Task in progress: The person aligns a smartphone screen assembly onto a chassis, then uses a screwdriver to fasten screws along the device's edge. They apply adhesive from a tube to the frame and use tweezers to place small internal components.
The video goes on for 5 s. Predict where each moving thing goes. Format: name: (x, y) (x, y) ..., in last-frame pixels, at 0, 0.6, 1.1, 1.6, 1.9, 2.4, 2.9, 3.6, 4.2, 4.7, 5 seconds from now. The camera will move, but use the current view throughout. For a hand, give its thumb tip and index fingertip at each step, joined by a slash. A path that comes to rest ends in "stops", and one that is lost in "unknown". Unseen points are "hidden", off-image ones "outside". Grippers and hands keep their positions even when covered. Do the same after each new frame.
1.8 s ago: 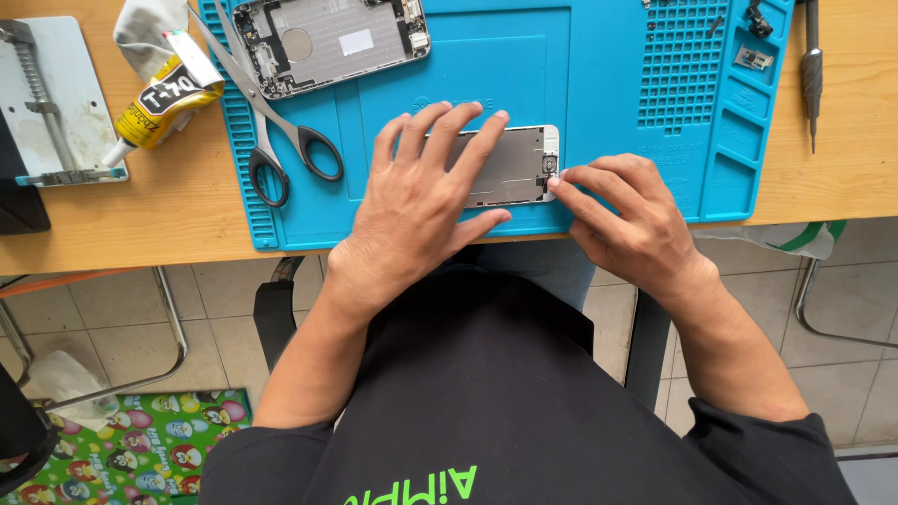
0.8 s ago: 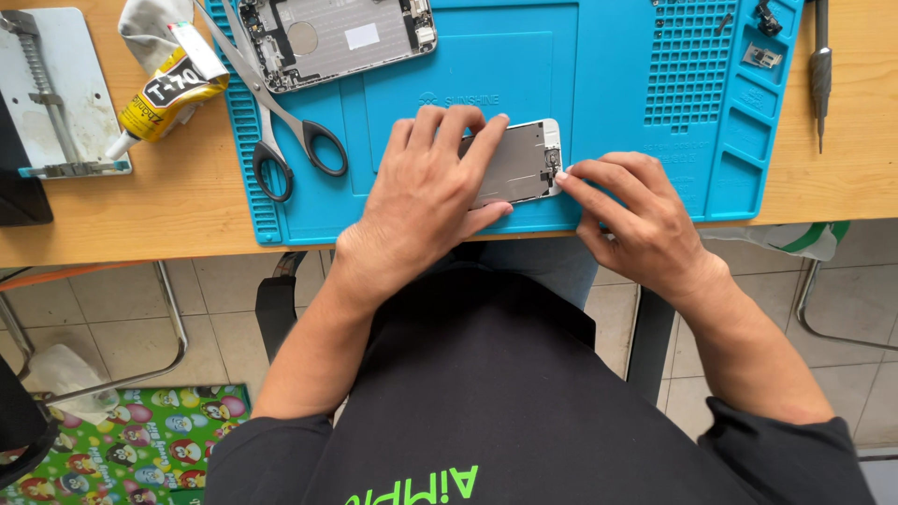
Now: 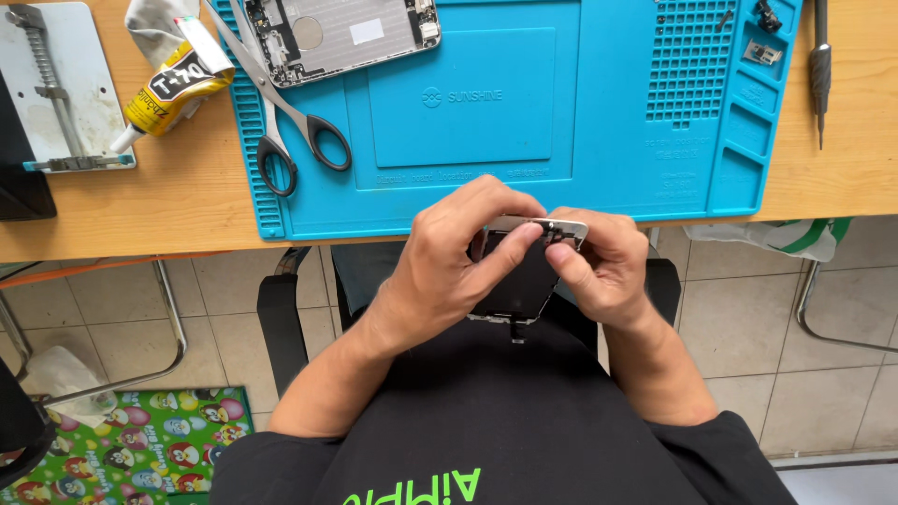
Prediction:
white phone screen assembly: (519, 269) (529, 275) (519, 293) (533, 271) (532, 270) (535, 265) (554, 217) (524, 150) stops
left hand: (537, 229)/(542, 221) (534, 248)/(534, 236) (526, 241)/(522, 237) (542, 257)/(537, 246) (540, 255)/(539, 245) (535, 244)/(537, 234) (583, 260)/(540, 155) (523, 211)/(574, 91) (490, 193)/(481, 110) (453, 164)/(441, 119) (457, 166)/(448, 125)
right hand: (553, 248)/(544, 232) (548, 253)/(538, 258) (544, 263)/(531, 255) (554, 249)/(546, 258) (551, 249)/(547, 256) (552, 242)/(550, 250) (611, 199)/(606, 207) (598, 181)/(610, 148) (599, 183)/(592, 168) outside outside

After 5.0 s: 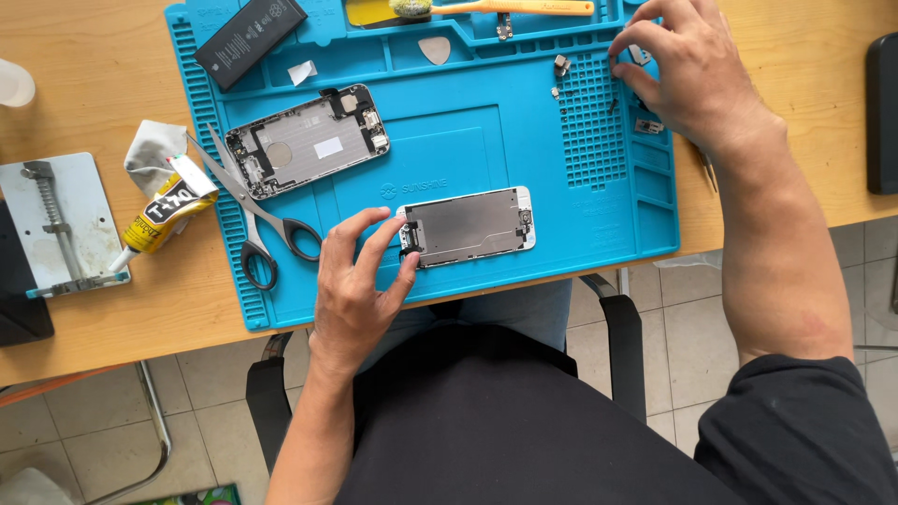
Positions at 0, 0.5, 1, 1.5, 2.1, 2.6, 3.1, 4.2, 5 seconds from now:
white phone screen assembly: (467, 227) (467, 227) (419, 202) stops
gray precision screwdriver: (706, 157) (706, 157) (706, 157) (706, 157) (706, 157) (706, 157) (706, 157) (703, 126) (683, 37)
small metal bracket: (613, 63) (617, 53) (476, 166) (469, 188) (470, 190) (474, 192) (474, 191) hidden hidden
left hand: (414, 250)/(400, 220) (468, 275)/(452, 204) (422, 235)/(416, 168) (424, 232)/(414, 179) (454, 239)/(471, 203) (461, 249)/(475, 206) (462, 246)/(477, 205) (474, 240)/(474, 194) (473, 235)/(476, 194)
right hand: (616, 65)/(620, 51) (615, 58)/(618, 40) (479, 156)/(476, 149) (476, 189)/(474, 179) (472, 185)/(471, 174) (499, 198)/(476, 193) (499, 201)/(475, 194) (696, 131)/(701, 119) (698, 16)/outside

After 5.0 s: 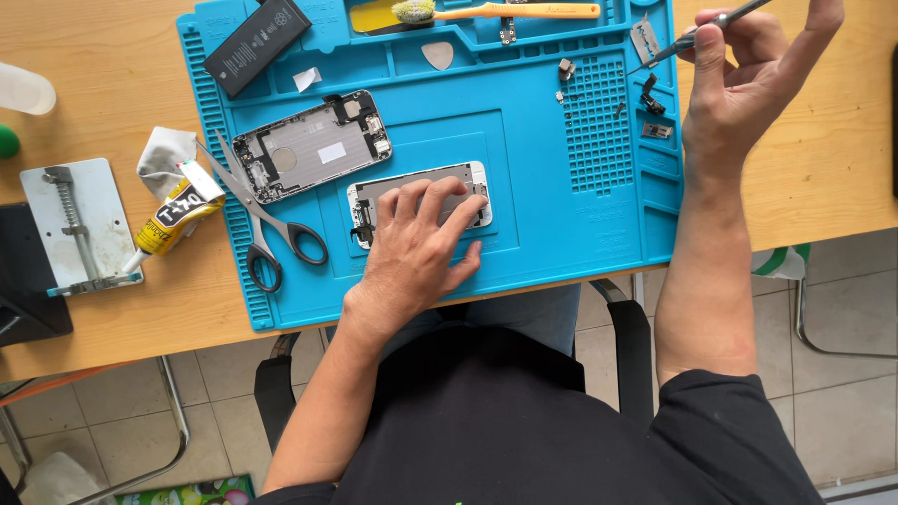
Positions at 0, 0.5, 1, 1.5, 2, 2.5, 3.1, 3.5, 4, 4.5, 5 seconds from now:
gray precision screwdriver: (695, 38) (684, 39) (685, 45) (685, 44) (685, 44) (686, 47) (655, 121) (529, 184) (517, 190) (501, 193) (501, 188)
right hand: (710, 17)/outside (704, 16)/outside (709, 18)/outside (710, 17)/outside (708, 19)/outside (711, 22)/outside (644, 113)/(745, 87) (520, 194)/(573, 166) (506, 201)/(542, 172) (488, 211)/(515, 179) (495, 197)/(513, 175)

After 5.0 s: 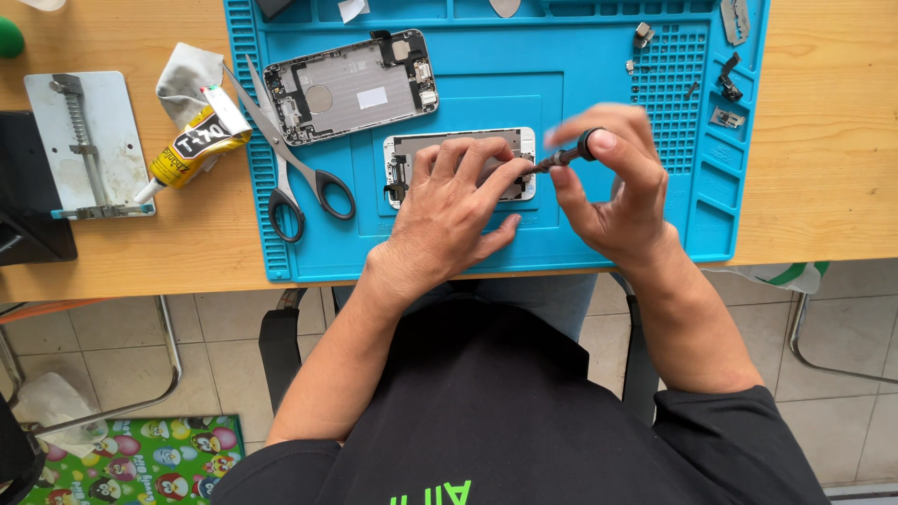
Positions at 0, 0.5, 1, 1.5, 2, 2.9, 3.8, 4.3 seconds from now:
gray precision screwdriver: (563, 159) (564, 161) (634, 126) outside stops
right hand: (556, 167)/(592, 144) (547, 170)/(592, 143) (592, 146)/(678, 91) outside outside outside outside outside

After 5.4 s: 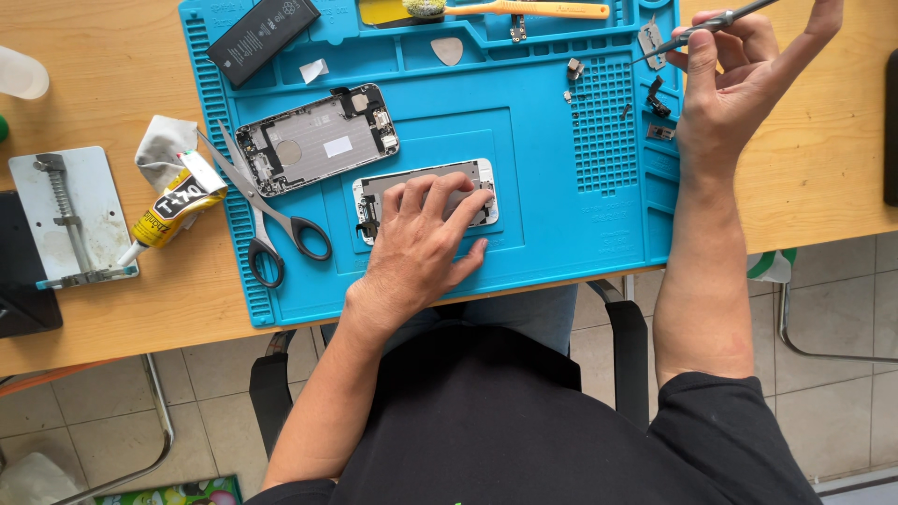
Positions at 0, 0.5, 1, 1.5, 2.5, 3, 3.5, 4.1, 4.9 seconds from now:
gray precision screwdriver: (706, 28) (706, 27) (705, 28) (592, 124) (511, 170) (513, 165) (509, 157) (483, 103) (485, 131)
left hand: (485, 241)/(486, 193) (485, 241)/(486, 193) (484, 241)/(486, 192) (483, 239)/(484, 195) (475, 241)/(483, 200) (475, 241)/(483, 200) (480, 239)/(482, 194) (480, 238)/(484, 190) (400, 284)/(398, 271)
right hand: (704, 21)/outside (705, 21)/outside (699, 24)/outside (573, 129)/(664, 90) (497, 182)/(534, 143) (494, 177)/(532, 143) (487, 178)/(526, 134) (491, 113)/(477, 90) (621, 109)/(632, 94)

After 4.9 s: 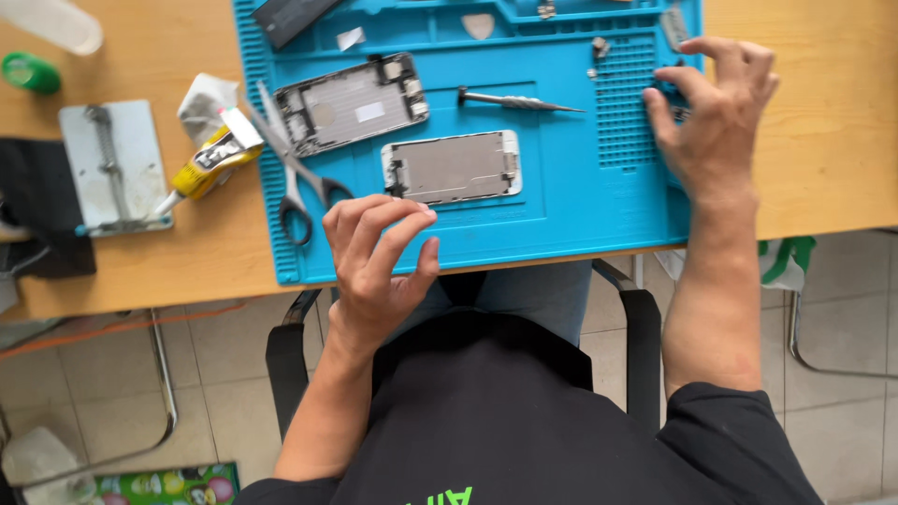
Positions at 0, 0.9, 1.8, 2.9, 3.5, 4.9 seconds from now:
yellow glue tube: (213, 159) (287, 205) (478, 161) (432, 180) (432, 180) (443, 170)
left hand: (433, 232)/(432, 219) (277, 233)/(245, 218) (373, 222)/(374, 228) (389, 228)/(384, 233) stops
right hand: (647, 91)/(658, 76) (604, 172)/(592, 148) (483, 150)/(458, 144) (422, 159)/(412, 165) (420, 157)/(413, 164) (415, 156)/(420, 157)

